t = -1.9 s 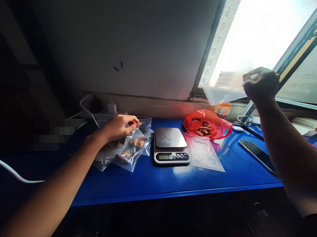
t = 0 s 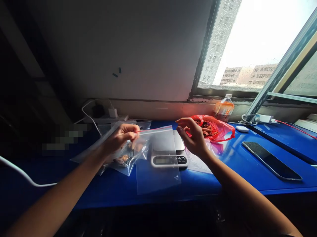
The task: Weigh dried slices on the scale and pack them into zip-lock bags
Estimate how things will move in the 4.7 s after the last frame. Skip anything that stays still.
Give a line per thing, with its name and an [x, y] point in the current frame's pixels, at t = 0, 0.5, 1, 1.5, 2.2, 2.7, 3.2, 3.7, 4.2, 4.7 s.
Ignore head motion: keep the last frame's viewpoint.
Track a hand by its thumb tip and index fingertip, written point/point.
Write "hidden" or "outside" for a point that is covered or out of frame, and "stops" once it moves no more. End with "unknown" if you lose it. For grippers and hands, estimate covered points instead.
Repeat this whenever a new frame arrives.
clear zip-lock bag: [158, 160] [183, 187] [175, 180] [172, 166] [183, 166] [211, 158] [206, 154] stops
clear zip-lock bag: [106, 142] [106, 142] [106, 142] [106, 142] [106, 142] [106, 142] [106, 142] [106, 142] [123, 151] [126, 154]
left hand: [137, 136]/[133, 141] [163, 153]/[160, 157] [156, 151]/[152, 156] [148, 143]/[144, 149] [148, 138]/[147, 141] [127, 128]/[122, 123] [122, 133]/[131, 126] [122, 135]/[133, 124] [136, 134]/[139, 132] [141, 135]/[145, 136]
right hand: [178, 128]/[177, 124] [167, 153]/[161, 148] [165, 150]/[163, 142] [173, 135]/[175, 130] [187, 137]/[185, 139] [204, 141]/[206, 142] [197, 134]/[199, 134] [179, 137]/[183, 139] [170, 143]/[172, 145] [164, 150]/[164, 151]

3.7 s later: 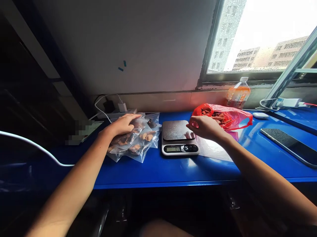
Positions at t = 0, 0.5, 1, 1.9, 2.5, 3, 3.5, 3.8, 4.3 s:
clear zip-lock bag: [125, 138] [133, 138] [135, 141] [153, 149] [155, 151] [157, 152] [158, 155] [155, 160] [159, 154]
left hand: [131, 126]/[141, 116] [145, 123]/[148, 122] [149, 125]/[153, 125] [172, 139]/[172, 139] [170, 137]/[168, 138] [171, 137]/[168, 139] [170, 138]/[169, 139] [168, 137]/[168, 138] [156, 127]/[157, 126]
right hand: [188, 125]/[192, 128] [179, 131]/[181, 133] [173, 137]/[173, 138] [175, 139]/[177, 132] [171, 141]/[174, 134] [176, 141]/[175, 136] [176, 136]/[177, 134] [168, 145]/[175, 144] [171, 135]/[178, 136]

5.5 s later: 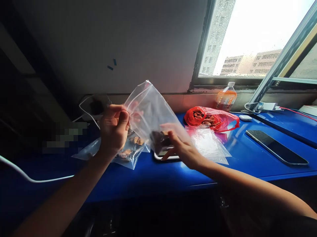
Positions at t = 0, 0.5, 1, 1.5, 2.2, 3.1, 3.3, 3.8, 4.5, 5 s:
clear zip-lock bag: [155, 118] [206, 130] [230, 120] [214, 104] [199, 106] [166, 110] [165, 108] [179, 156] [182, 178] [182, 181]
left hand: [128, 112]/[128, 112] [153, 137]/[160, 135] [145, 131]/[153, 134] [155, 142]/[160, 134] [157, 138]/[159, 130] [142, 118]/[141, 122] [137, 116]/[137, 120] [157, 139]/[153, 144] [162, 142]/[161, 145] [161, 145]/[160, 149]
right hand: [168, 130]/[160, 128] [210, 142]/[208, 136] [244, 127]/[240, 119] [215, 105]/[218, 103] unknown

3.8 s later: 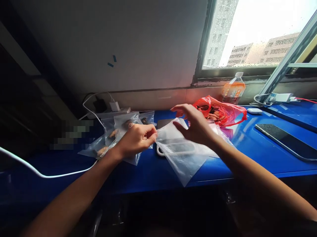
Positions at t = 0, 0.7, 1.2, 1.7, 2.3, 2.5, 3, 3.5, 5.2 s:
clear zip-lock bag: [182, 151] [186, 174] [186, 177] [186, 167] [173, 158] [160, 152] [146, 160] [144, 158] [217, 140]
left hand: [158, 135]/[155, 140] [163, 138]/[163, 141] [162, 141]/[162, 145] [158, 138]/[155, 145] [146, 131]/[142, 141] [128, 124]/[124, 134] [129, 128]/[125, 137] [126, 125]/[116, 134] [130, 123]/[131, 119]
right hand: [176, 122]/[173, 114] [170, 140]/[171, 143] [167, 142]/[170, 145] [172, 136]/[175, 139] [181, 125]/[180, 129] [188, 119]/[185, 123] [168, 144]/[165, 148] [167, 142]/[166, 150] [212, 111]/[215, 112]

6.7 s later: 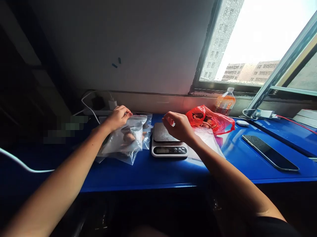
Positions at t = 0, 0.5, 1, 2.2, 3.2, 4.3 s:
clear zip-lock bag: [126, 138] [140, 156] [143, 155] [146, 153] [158, 166] [162, 164]
left hand: [131, 114]/[130, 117] [159, 127]/[156, 129] [158, 128]/[154, 129] [153, 127]/[154, 128] [150, 130]/[152, 139] [147, 125]/[147, 134]
right hand: [164, 121]/[166, 124] [159, 126]/[158, 125] [161, 133]/[157, 124] [156, 133]/[159, 130] [158, 138]/[165, 135] [160, 136]/[170, 134]

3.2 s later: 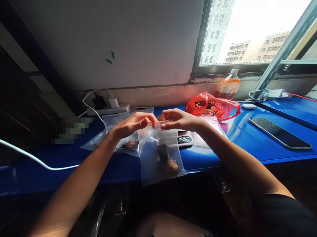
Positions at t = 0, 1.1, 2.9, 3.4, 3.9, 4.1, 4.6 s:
clear zip-lock bag: [160, 153] [161, 150] [140, 101] [197, 98] [229, 102] [216, 90] [215, 86]
left hand: [150, 121]/[155, 130] [147, 117]/[149, 126] [94, 80]/[108, 95] [137, 102]/[136, 100] [151, 114]/[151, 114] [150, 114]/[151, 116] [153, 120]/[156, 120]
right hand: [160, 128]/[167, 125] [162, 126]/[172, 124] [164, 103]/[158, 106] [216, 103]/[221, 100] [241, 92]/[239, 86] [218, 84]/[218, 79] [220, 75]/[220, 67]

